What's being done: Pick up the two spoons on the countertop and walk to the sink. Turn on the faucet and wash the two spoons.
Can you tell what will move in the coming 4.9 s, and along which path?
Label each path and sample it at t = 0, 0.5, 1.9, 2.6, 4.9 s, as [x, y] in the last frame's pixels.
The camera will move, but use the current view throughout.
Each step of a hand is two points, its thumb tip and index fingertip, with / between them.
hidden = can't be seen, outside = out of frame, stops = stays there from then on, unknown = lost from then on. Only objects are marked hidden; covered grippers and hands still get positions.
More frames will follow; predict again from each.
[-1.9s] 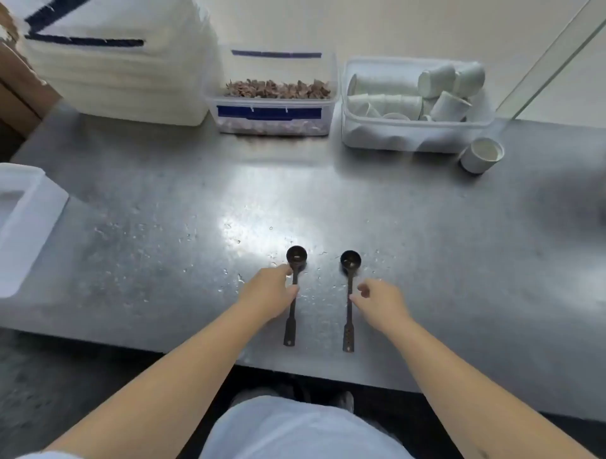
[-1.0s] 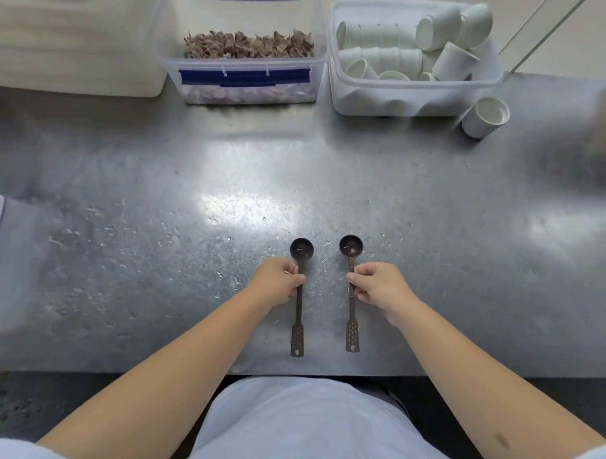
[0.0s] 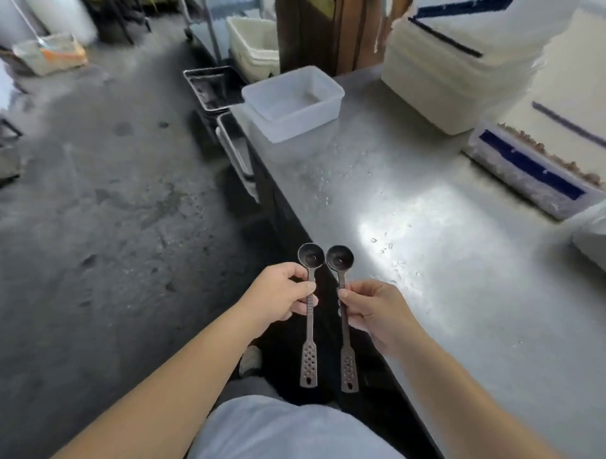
dark brown long-handled measuring spoon: [311, 315] [53, 365] outside outside outside
dark brown long-handled measuring spoon: [345, 318] [76, 342] outside outside outside
left hand: [312, 285]/[313, 285] [39, 335]/[44, 334] outside outside outside
right hand: [337, 293]/[336, 298] [77, 320]/[76, 326] outside outside outside

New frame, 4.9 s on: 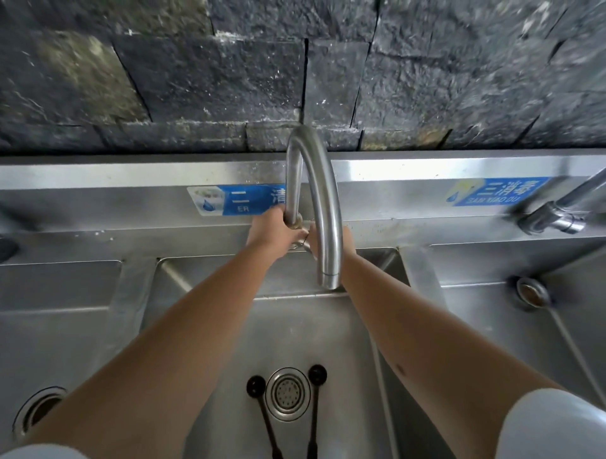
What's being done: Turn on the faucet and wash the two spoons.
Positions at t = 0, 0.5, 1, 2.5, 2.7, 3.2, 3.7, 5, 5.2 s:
dark brown long-handled measuring spoon: [315, 412] [315, 412] [315, 412] [310, 423] [311, 443] outside outside [319, 380] [317, 342]
left hand: [295, 216]/[287, 216] [294, 223]/[293, 226] [297, 226]/[296, 219] [309, 424]/[317, 421] [311, 434]/[316, 439] [325, 402]/[330, 389] [322, 411]/[330, 413] [318, 340]/[334, 332] [313, 299]/[329, 290]

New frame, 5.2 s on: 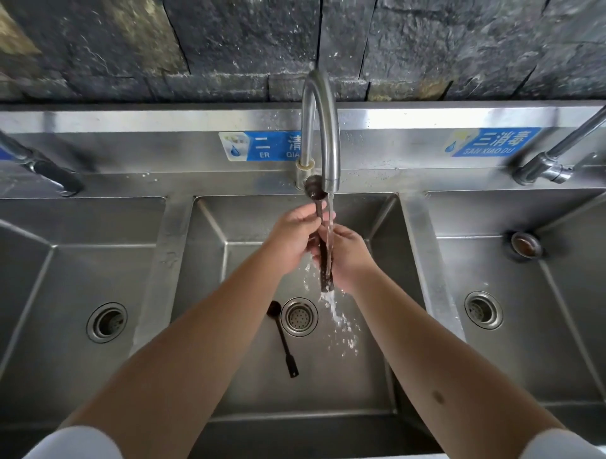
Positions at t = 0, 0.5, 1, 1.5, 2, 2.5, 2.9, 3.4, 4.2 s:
dark brown long-handled measuring spoon: [322, 235] [328, 311] [336, 328] [326, 242] [326, 297] [336, 375] [367, 378] [531, 347] [474, 359]
left hand: [321, 220]/[334, 208] [326, 287]/[329, 285] [322, 277]/[329, 280] [330, 229]/[337, 220] [325, 277]/[332, 281] [340, 344]/[342, 347] [366, 346]/[377, 345] [515, 323]/[518, 320] [476, 352]/[474, 349]
right hand: [317, 229]/[311, 234] [324, 305]/[313, 312] [328, 323]/[318, 327] [321, 236]/[314, 243] [325, 291]/[315, 293] [337, 360]/[325, 364] [363, 367]/[356, 366] [504, 345]/[502, 350] [475, 365]/[474, 364]

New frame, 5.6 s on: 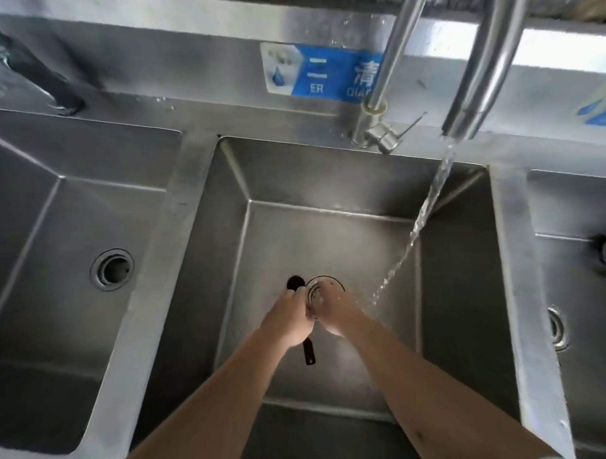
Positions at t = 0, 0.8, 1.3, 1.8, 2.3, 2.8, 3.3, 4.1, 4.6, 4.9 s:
dark brown long-handled measuring spoon: [304, 320] [316, 330] [373, 361] [377, 358] [377, 308] [389, 229] [393, 236] [379, 324] [404, 208] [418, 185]
left hand: [307, 312]/[307, 304] [309, 302]/[315, 298] [366, 320]/[380, 308] [373, 302]/[375, 305] [385, 272]/[397, 281] [391, 193]/[412, 190] [398, 202]/[416, 200] [379, 314]/[398, 316] [400, 206]/[429, 198] [411, 183]/[438, 168]
right hand: [311, 304]/[314, 296] [317, 319]/[308, 322] [376, 342]/[361, 347] [383, 337]/[373, 352] [383, 288]/[370, 283] [395, 195]/[385, 214] [387, 243]/[388, 235] [382, 334]/[369, 318] [399, 214]/[391, 213] [410, 197]/[398, 190]

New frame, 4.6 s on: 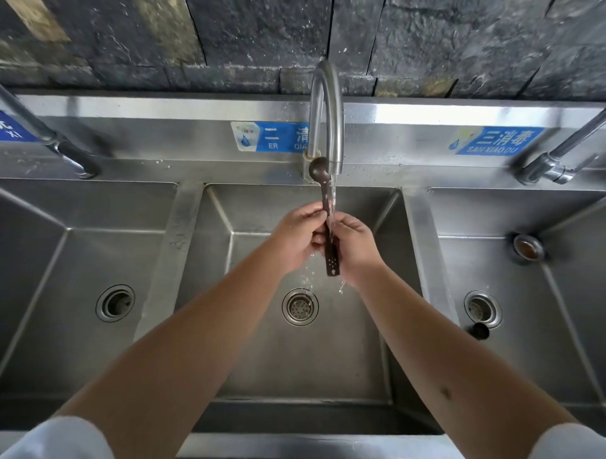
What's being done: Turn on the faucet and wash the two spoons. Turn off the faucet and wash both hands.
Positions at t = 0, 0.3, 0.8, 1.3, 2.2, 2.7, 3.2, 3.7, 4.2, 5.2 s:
dark brown long-handled measuring spoon: [328, 218] [332, 202] [333, 312] [363, 353] [526, 327] [460, 333] [455, 337] [466, 327] stops
left hand: [326, 217]/[339, 209] [330, 202]/[342, 191] [337, 304]/[341, 305] [359, 343]/[371, 342] [516, 321]/[526, 323] [459, 328]/[455, 324] [455, 331]/[445, 327] [482, 272]/[464, 249] [327, 281]/[307, 260] [319, 209]/[311, 196]
right hand: [325, 222]/[317, 220] [330, 210]/[321, 207] [335, 311]/[321, 313] [354, 352]/[352, 349] [514, 330]/[515, 333] [459, 334]/[461, 341] [456, 338]/[458, 347] [479, 279]/[475, 263] [329, 289]/[324, 267] [314, 217]/[323, 204]

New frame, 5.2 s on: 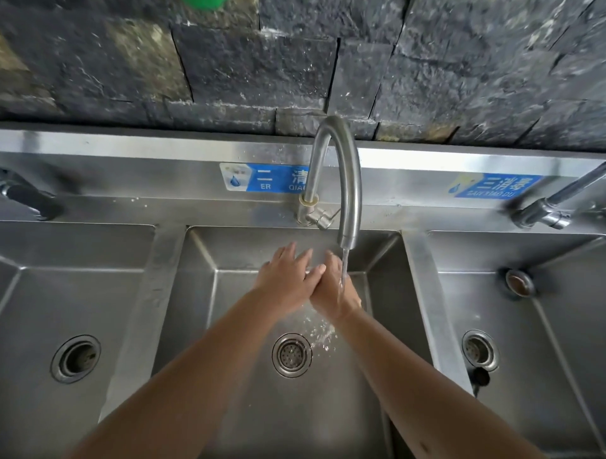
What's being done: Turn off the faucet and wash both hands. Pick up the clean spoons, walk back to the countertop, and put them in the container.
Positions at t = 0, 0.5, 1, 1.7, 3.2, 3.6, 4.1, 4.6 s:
dark brown long-handled measuring spoon: [475, 386] [475, 386] [475, 386] [475, 386] [445, 386] [462, 383] [518, 385] [507, 420]
dark brown long-handled measuring spoon: [476, 388] hidden hidden hidden [485, 404] [505, 395] outside outside
left hand: [320, 265]/[309, 246] [306, 228]/[320, 192] [314, 244]/[320, 196] [330, 334]/[322, 285] [463, 378]/[449, 373] [474, 370]/[478, 372] [551, 375]/[557, 371] [555, 424]/[552, 421]

